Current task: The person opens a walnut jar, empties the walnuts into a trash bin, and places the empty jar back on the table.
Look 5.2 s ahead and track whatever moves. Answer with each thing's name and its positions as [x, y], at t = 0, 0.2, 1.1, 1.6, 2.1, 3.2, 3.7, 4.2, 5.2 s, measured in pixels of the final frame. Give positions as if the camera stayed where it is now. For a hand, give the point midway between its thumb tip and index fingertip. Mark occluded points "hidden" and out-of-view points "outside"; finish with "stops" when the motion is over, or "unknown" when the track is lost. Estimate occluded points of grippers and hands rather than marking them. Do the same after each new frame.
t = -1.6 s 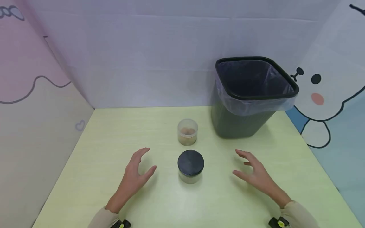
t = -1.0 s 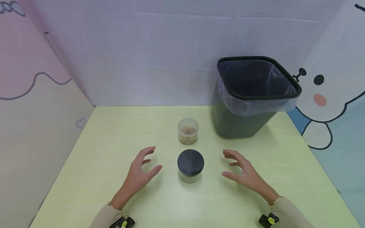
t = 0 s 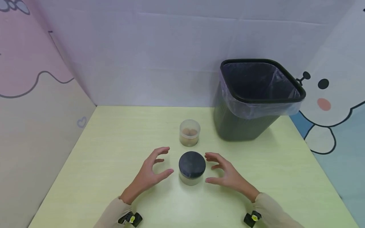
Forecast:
black round jar lid: [192, 164] [192, 164] [193, 163] [192, 163] [188, 166] [187, 168] stops
clear plastic walnut jar: [192, 176] [192, 176] [195, 174] [199, 170] [201, 169] [201, 169] stops
left hand: [170, 159] [172, 159] [178, 160] [185, 163] [191, 166] [191, 169] [190, 171] stops
right hand: [204, 167] [199, 169] [193, 169] [196, 168] [194, 168] [194, 170] [193, 171] [194, 169] [191, 174]

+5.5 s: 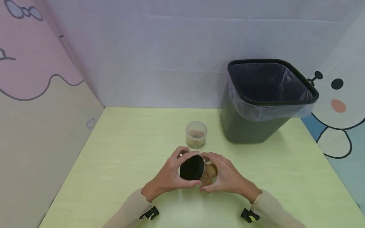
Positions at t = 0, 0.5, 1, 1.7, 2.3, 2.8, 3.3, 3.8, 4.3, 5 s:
left hand: [198, 168] [198, 167] [196, 176] [199, 179] [196, 175] [196, 172] [195, 181] [197, 178] stops

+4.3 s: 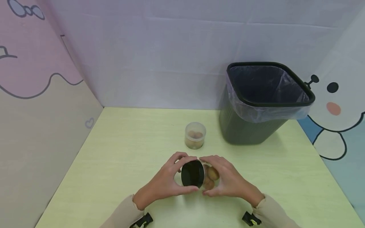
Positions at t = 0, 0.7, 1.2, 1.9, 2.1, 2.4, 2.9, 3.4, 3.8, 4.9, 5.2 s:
black round jar lid: [193, 174] [193, 174] [194, 173] [194, 174] [195, 174] [195, 174] [195, 175] [192, 175] [186, 176] [172, 173] [168, 173]
clear plastic walnut jar: [209, 174] [209, 175] [210, 174] [210, 175] [210, 175] [210, 175] [210, 175] [210, 175] [209, 174] [217, 167] [220, 164]
left hand: [196, 175] [197, 178] [196, 180] [197, 173] [198, 174] [197, 178] [194, 181] [196, 176] [191, 176] [179, 172] [175, 172]
right hand: [200, 177] [201, 177] [201, 176] [201, 177] [202, 176] [202, 176] [201, 177] [202, 178] [205, 176] [216, 169] [220, 167]

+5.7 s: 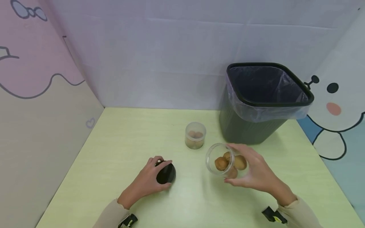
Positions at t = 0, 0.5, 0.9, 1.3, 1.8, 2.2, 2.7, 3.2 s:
clear plastic walnut jar: [226, 161] [233, 159] [239, 156] [250, 152] [265, 142] [276, 137] [291, 131] [303, 122]
left hand: [170, 173] [169, 175] [173, 165] [178, 145] [187, 135] [195, 128] [204, 120] [217, 112]
right hand: [225, 163] [232, 161] [238, 159] [248, 154] [264, 146] [273, 141] [287, 137] [301, 129]

